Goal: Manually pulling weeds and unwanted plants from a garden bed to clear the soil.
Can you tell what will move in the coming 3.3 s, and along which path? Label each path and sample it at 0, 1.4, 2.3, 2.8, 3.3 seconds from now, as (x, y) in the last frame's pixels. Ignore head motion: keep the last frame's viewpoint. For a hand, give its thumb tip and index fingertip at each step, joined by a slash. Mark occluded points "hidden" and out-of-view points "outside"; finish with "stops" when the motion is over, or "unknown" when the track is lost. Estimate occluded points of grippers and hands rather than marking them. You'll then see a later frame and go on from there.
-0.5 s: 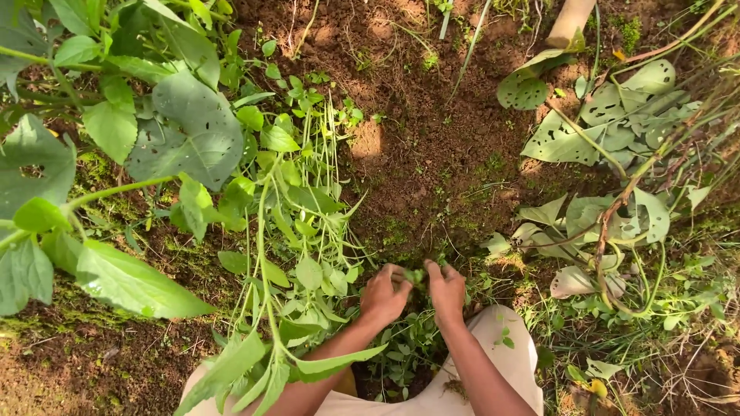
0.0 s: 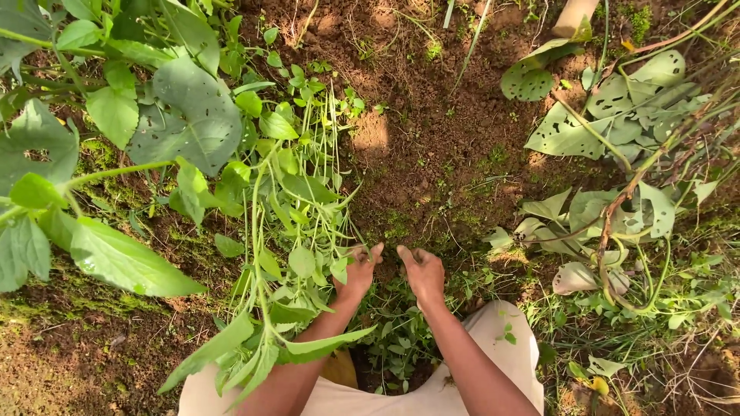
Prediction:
left hand: (382, 249)/(380, 263) (392, 253)/(379, 265) (431, 239)/(430, 213) (433, 236)/(434, 207) (260, 138)/(304, 49)
right hand: (402, 251)/(400, 266) (423, 270)/(420, 275) (457, 204)/(459, 199) (450, 212)/(453, 211) (407, 233)/(407, 248)

